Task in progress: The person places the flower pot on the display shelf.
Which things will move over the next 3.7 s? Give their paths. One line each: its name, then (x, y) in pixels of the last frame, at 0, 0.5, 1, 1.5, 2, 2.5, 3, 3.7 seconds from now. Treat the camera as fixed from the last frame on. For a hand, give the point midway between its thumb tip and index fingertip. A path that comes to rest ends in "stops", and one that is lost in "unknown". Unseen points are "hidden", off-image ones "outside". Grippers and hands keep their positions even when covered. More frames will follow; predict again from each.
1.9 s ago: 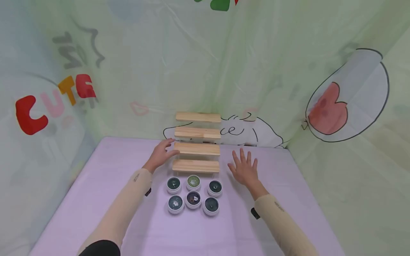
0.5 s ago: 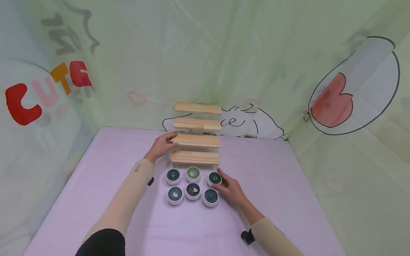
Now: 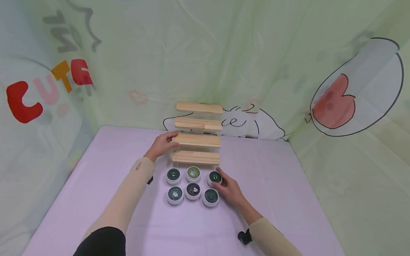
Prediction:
white pot with dark green top: (215, 178) (217, 176) (218, 170) (208, 148) (199, 127) (195, 116) (193, 108) (191, 104)
right hand: (224, 175) (226, 173) (228, 166) (218, 145) (208, 124) (205, 112) (204, 104) (203, 99)

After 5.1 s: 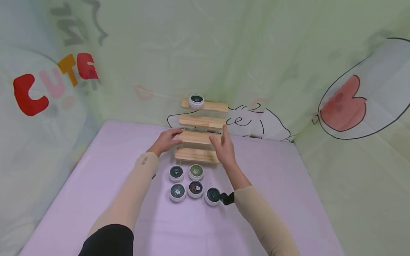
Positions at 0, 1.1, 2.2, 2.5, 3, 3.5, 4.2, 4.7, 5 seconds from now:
white pot with dark green top: (213, 196) (213, 196) (213, 195) (214, 194) (214, 189) (217, 163) (218, 133) (220, 116) (220, 108)
right hand: (227, 130) (232, 177) (223, 191) (223, 190) (223, 185) (225, 158) (228, 129) (230, 113) (231, 104)

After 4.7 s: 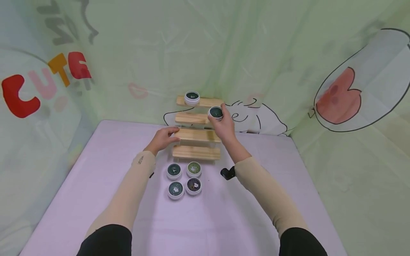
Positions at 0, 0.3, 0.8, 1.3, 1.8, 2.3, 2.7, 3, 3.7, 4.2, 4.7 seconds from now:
white pot with dark green top: (216, 113) (216, 104) (215, 102) stops
right hand: (226, 110) (227, 101) (225, 98) unknown

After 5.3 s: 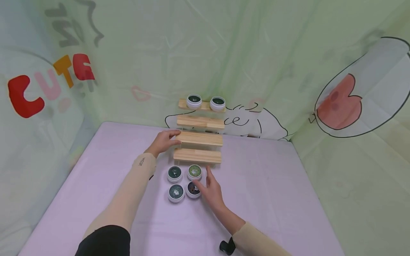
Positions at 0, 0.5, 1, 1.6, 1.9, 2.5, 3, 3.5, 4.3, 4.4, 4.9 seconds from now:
white pot with dark brown top: (193, 189) (194, 189) (194, 188) (195, 188) (195, 188) (198, 185) (197, 180) (198, 166) (197, 146) (196, 143) (196, 127)
right hand: (210, 173) (207, 182) (205, 184) (205, 184) (205, 183) (208, 181) (207, 176) (208, 162) (207, 142) (207, 139) (207, 124)

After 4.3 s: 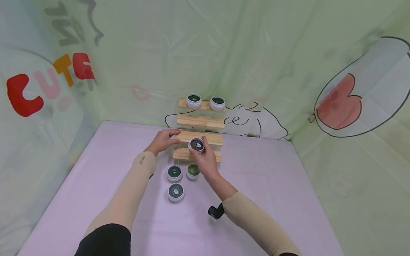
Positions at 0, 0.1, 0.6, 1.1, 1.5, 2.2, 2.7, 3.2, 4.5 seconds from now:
white pot with dark brown top: (197, 146) (196, 143) (196, 126) (193, 121) (194, 117) stops
right hand: (207, 142) (207, 139) (206, 123) (203, 118) (205, 114) (205, 113) (206, 115) (212, 129) (209, 173)

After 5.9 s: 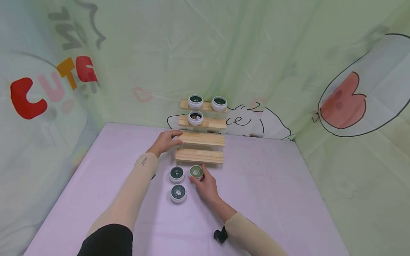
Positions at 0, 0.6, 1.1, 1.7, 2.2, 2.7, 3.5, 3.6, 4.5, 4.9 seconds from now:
white pot with light green top: (196, 173) (196, 173) (206, 158) (218, 139) (218, 131) (218, 123) (217, 119) stops
right hand: (206, 170) (207, 170) (216, 155) (228, 137) (229, 128) (229, 120) (228, 116) (227, 116) (226, 135) (212, 149)

